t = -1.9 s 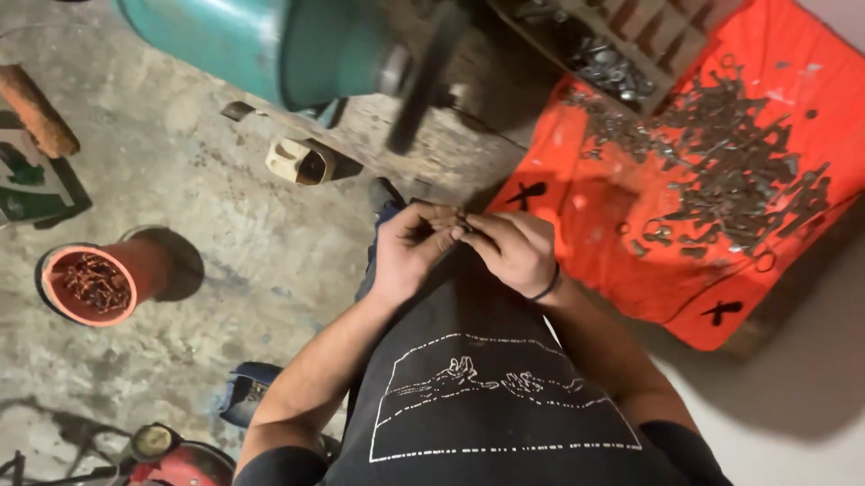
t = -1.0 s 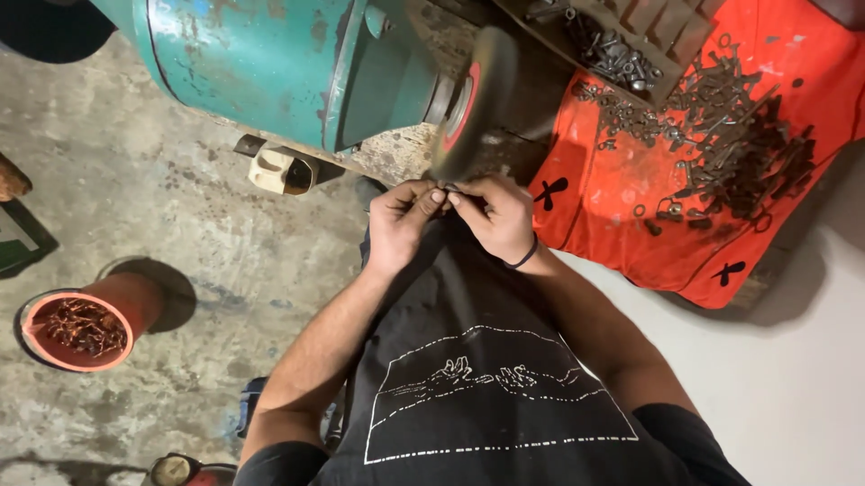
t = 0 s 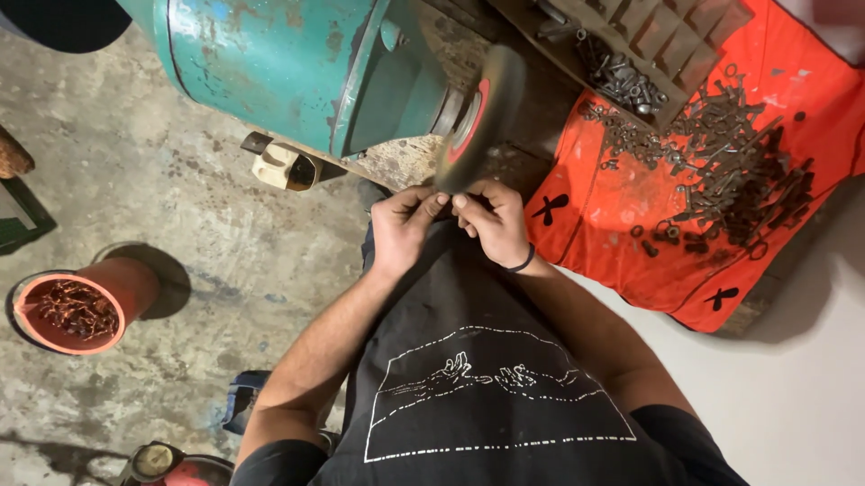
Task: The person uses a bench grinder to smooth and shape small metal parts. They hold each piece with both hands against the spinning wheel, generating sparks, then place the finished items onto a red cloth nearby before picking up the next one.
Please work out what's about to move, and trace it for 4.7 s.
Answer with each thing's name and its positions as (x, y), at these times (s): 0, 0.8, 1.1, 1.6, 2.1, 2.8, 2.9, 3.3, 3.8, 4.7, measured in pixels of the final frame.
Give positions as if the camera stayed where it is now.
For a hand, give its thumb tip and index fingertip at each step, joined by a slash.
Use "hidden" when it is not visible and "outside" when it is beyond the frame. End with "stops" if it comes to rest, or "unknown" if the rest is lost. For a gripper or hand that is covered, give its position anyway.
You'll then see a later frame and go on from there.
right hand: (460, 199)/(457, 200) (456, 190)/(454, 197) (458, 190)/(456, 197) (457, 183)/(451, 199) (459, 179)/(451, 194) (448, 192)/(443, 185) (449, 189)/(446, 187) (456, 183)/(458, 205) (461, 181)/(469, 202) (454, 185)/(445, 191)

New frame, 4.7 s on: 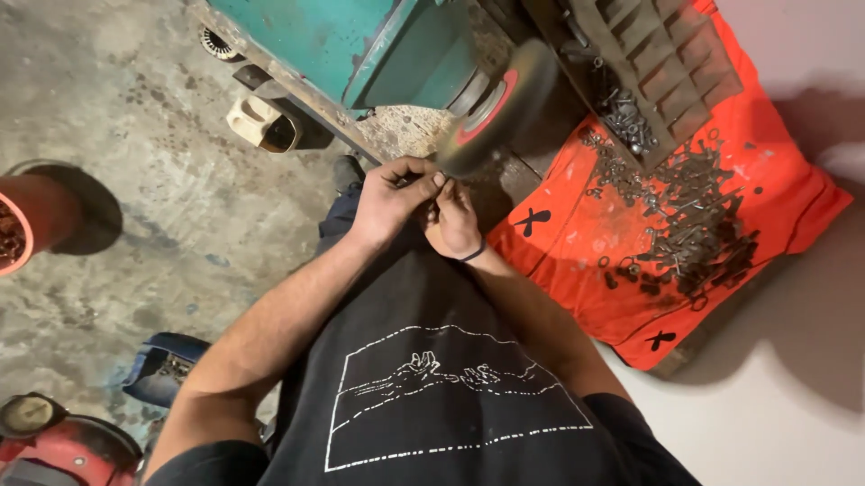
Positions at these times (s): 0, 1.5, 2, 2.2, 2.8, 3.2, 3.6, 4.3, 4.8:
small metal bolt: (445, 177) (448, 185) (445, 244) (442, 233) (444, 206) (443, 199) stops
left hand: (436, 181)/(437, 176) (443, 187)/(446, 190) (438, 242)/(443, 232) (429, 235)/(434, 226) (432, 207)/(437, 202) (440, 198)/(437, 202) (441, 196)/(439, 200) (441, 198)/(439, 194) (441, 198)/(441, 192)
right hand: (447, 181)/(436, 184) (453, 197)/(435, 196) (436, 236)/(457, 231) (440, 250)/(449, 234) (461, 213)/(445, 216) (466, 205)/(451, 219) (468, 200)/(453, 214) (466, 198)/(457, 218) (464, 200)/(447, 205)

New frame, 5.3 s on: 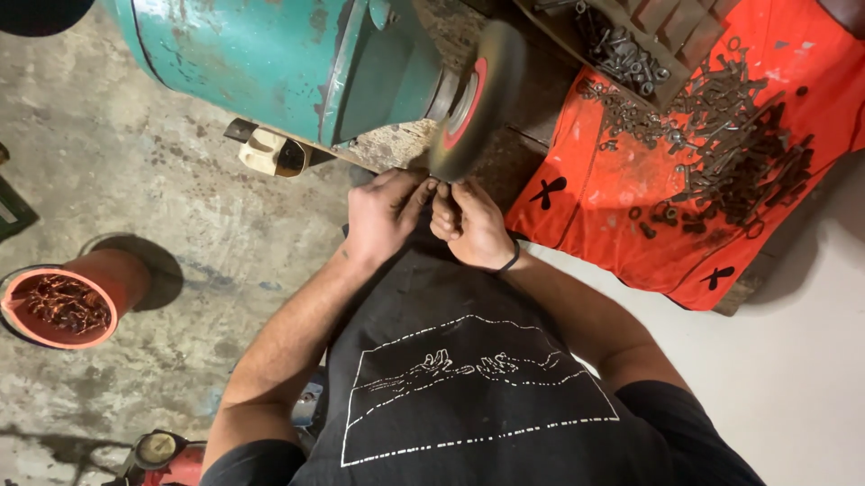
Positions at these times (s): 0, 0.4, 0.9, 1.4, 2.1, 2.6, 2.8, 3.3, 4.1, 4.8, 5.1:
left hand: (429, 183)/(427, 176) (428, 188)/(424, 177) (427, 188)/(427, 179) (436, 179)/(437, 174) (418, 198)/(416, 192) (430, 190)/(427, 186) (426, 192)/(425, 183) (429, 188)/(430, 184) (430, 181)/(429, 181) (392, 247)/(370, 258) (386, 232)/(366, 245)
right hand: (461, 178)/(448, 193) (461, 180)/(449, 197) (459, 187)/(444, 195) (474, 166)/(465, 184) (448, 190)/(436, 201) (461, 181)/(449, 200) (456, 184)/(441, 198) (440, 189)/(429, 193) (441, 186)/(435, 191) (614, 72)/(618, 77) (623, 136)/(627, 139)

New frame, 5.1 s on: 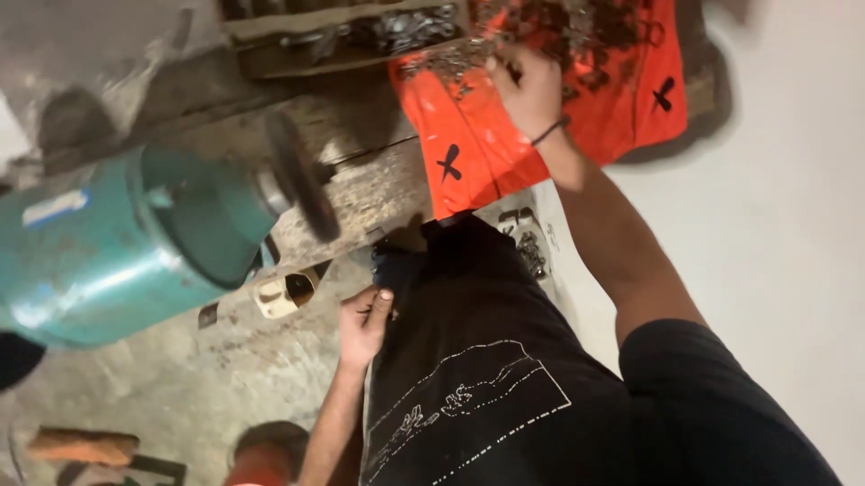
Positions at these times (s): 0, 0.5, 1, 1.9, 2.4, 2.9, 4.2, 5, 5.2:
dark metal bolt: hidden hidden hidden (504, 180) (450, 236) (429, 229) (414, 219) stops
left hand: (391, 291)/(389, 311) (426, 257)/(420, 276) (528, 196)/(526, 194) (501, 196)/(497, 179) (448, 248)/(440, 233) (430, 239)/(429, 227) (414, 231)/(415, 224) stops
right hand: (492, 60)/(499, 57) (557, 74)/(557, 66) (538, 56)/(531, 37) (514, 176)/(510, 161) (461, 241)/(455, 227) (435, 233)/(429, 224) (426, 218)/(437, 225) (423, 211)/(436, 224) (421, 209)/(435, 222)

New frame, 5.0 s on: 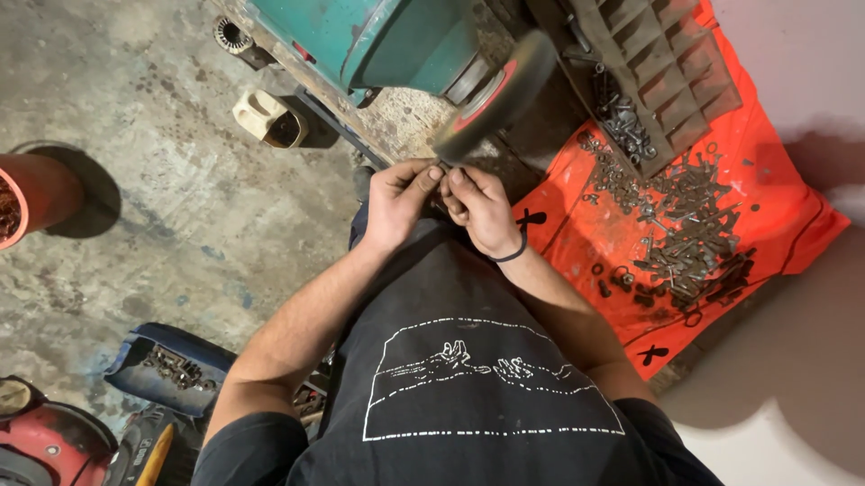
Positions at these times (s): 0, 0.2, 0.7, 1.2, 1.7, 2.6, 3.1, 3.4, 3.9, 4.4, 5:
right hand: (459, 173)/(447, 191) (459, 171)/(448, 189) (458, 171)/(449, 191) (463, 166)/(461, 193) (466, 162)/(469, 194) (452, 178)/(448, 178) (454, 177)/(452, 182) (459, 177)/(455, 187) (443, 179)/(433, 172) (447, 178)/(435, 187) (450, 182)/(436, 188)

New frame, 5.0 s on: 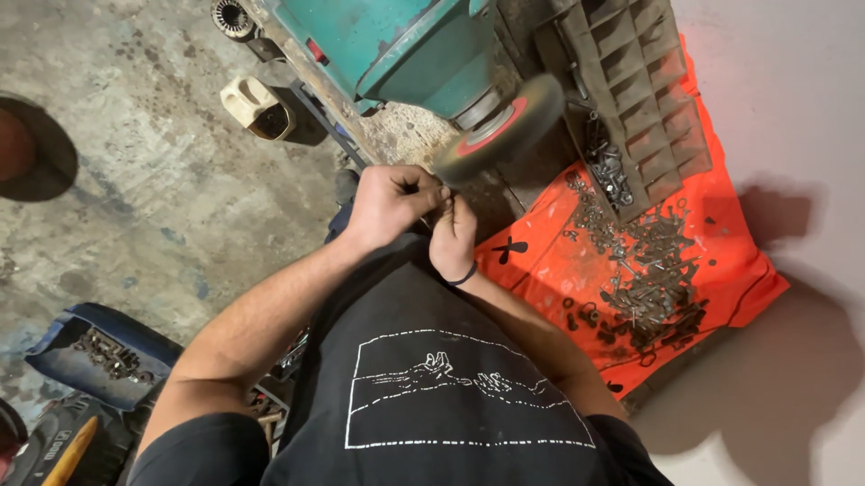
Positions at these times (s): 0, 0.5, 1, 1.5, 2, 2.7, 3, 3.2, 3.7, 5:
dark metal bolt: (450, 190) (433, 206) (436, 204) (437, 190) (434, 188) stops
left hand: (442, 192)/(435, 193) (420, 214)/(421, 195) (433, 214)/(434, 192) (424, 198)/(429, 180) (423, 194)/(426, 177) (420, 190)/(422, 181) stops
right hand: (446, 197)/(431, 201) (426, 215)/(434, 205) (437, 219)/(448, 202) (448, 202)/(458, 197) (444, 205)/(450, 205) (451, 203)/(439, 203) (455, 200)/(439, 203) (458, 202)/(438, 206) (459, 199)/(437, 204) (462, 198)/(446, 208)

